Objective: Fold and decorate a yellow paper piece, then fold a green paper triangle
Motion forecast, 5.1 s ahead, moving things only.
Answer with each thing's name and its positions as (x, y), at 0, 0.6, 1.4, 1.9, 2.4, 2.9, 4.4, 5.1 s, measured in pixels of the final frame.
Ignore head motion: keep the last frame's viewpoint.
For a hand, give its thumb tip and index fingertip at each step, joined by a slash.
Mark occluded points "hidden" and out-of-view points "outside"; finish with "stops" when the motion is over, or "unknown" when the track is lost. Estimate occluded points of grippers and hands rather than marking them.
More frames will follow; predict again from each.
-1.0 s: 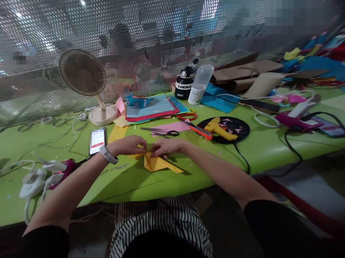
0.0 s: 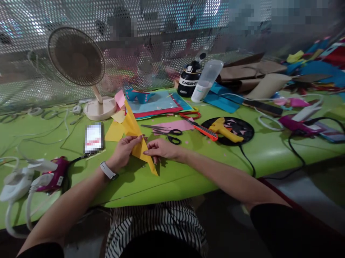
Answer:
folded yellow paper piece: (138, 140) (131, 139) (141, 145) (142, 145) stops
left hand: (144, 138)/(144, 139) (137, 136)/(137, 137) (147, 146)/(144, 151) (148, 144)/(144, 146) (143, 144)/(137, 142) (146, 156)/(151, 147) (147, 159)/(151, 150) (148, 165)/(151, 164)
right hand: (141, 157)/(146, 155) (148, 150)/(140, 142) (151, 163)/(147, 163) (152, 162)/(148, 162) (153, 159)/(149, 159) (152, 158)/(150, 158) (155, 163)/(154, 164) (152, 158)/(153, 160)

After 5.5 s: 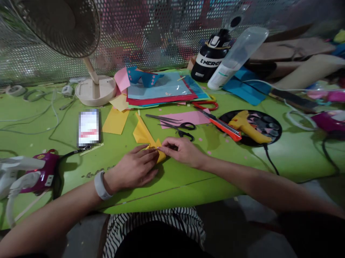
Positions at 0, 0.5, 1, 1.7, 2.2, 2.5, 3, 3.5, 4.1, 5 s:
left hand: (158, 170)/(162, 160) (156, 166)/(160, 161) (158, 164)/(155, 154) (147, 155)/(154, 147) (150, 158)/(155, 152) (150, 159)/(155, 153) (150, 160)/(154, 155) (149, 159)/(154, 155) (151, 161)/(155, 158) (155, 163)/(157, 157)
right hand: (157, 150)/(163, 153) (161, 162)/(161, 160) (160, 155)/(163, 156) (159, 151)/(157, 140) (158, 151)/(158, 143) (158, 150)/(158, 145) (158, 151)/(159, 143) (157, 153)/(164, 155) (156, 148)/(157, 143) (157, 147)/(155, 146)

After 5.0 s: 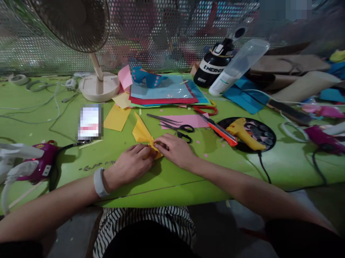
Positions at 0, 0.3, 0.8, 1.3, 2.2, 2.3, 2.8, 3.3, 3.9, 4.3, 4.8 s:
left hand: (153, 161)/(155, 155) (152, 161)/(155, 155) (152, 161)/(156, 154) (152, 162)/(156, 155) (151, 160)/(156, 154) (151, 160)/(156, 154) (152, 160)/(155, 155) (151, 161)/(156, 154) (156, 167)/(161, 159) stops
right hand: (155, 146)/(154, 144) (158, 148)/(154, 145) (160, 157)/(153, 146) (160, 158)/(153, 146) unknown

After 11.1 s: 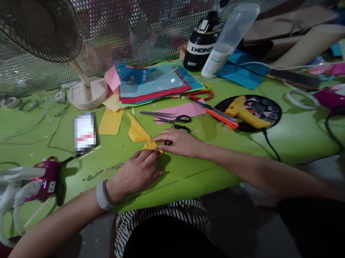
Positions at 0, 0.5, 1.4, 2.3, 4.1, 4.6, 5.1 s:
folded yellow paper piece: (144, 138) (144, 138) (143, 138) (144, 138) (145, 141) (145, 140) (138, 129)
left hand: (164, 173)/(160, 160) (164, 174)/(154, 167) (161, 172)/(158, 160) (161, 156)/(155, 165) unknown
right hand: (157, 148)/(152, 142) (164, 154)/(169, 153) (162, 157)/(171, 151) (160, 158)/(171, 151) (159, 158)/(171, 152) (157, 153)/(167, 148) (148, 137)/(156, 137)

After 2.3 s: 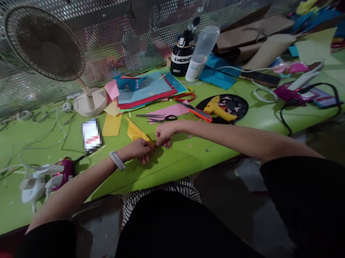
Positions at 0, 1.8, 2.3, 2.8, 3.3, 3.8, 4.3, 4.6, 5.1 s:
folded yellow paper piece: (141, 136) (141, 139) (141, 138) (135, 130) (134, 126) (144, 128) (141, 129) (133, 126) (129, 129)
right hand: (154, 151)/(163, 145) (153, 151)/(163, 146) (151, 147)/(159, 143) (143, 135)/(149, 135) (141, 138)/(147, 135) (144, 133)/(147, 133) (141, 133)/(144, 144) (147, 126)/(147, 137) (147, 136)/(142, 130)

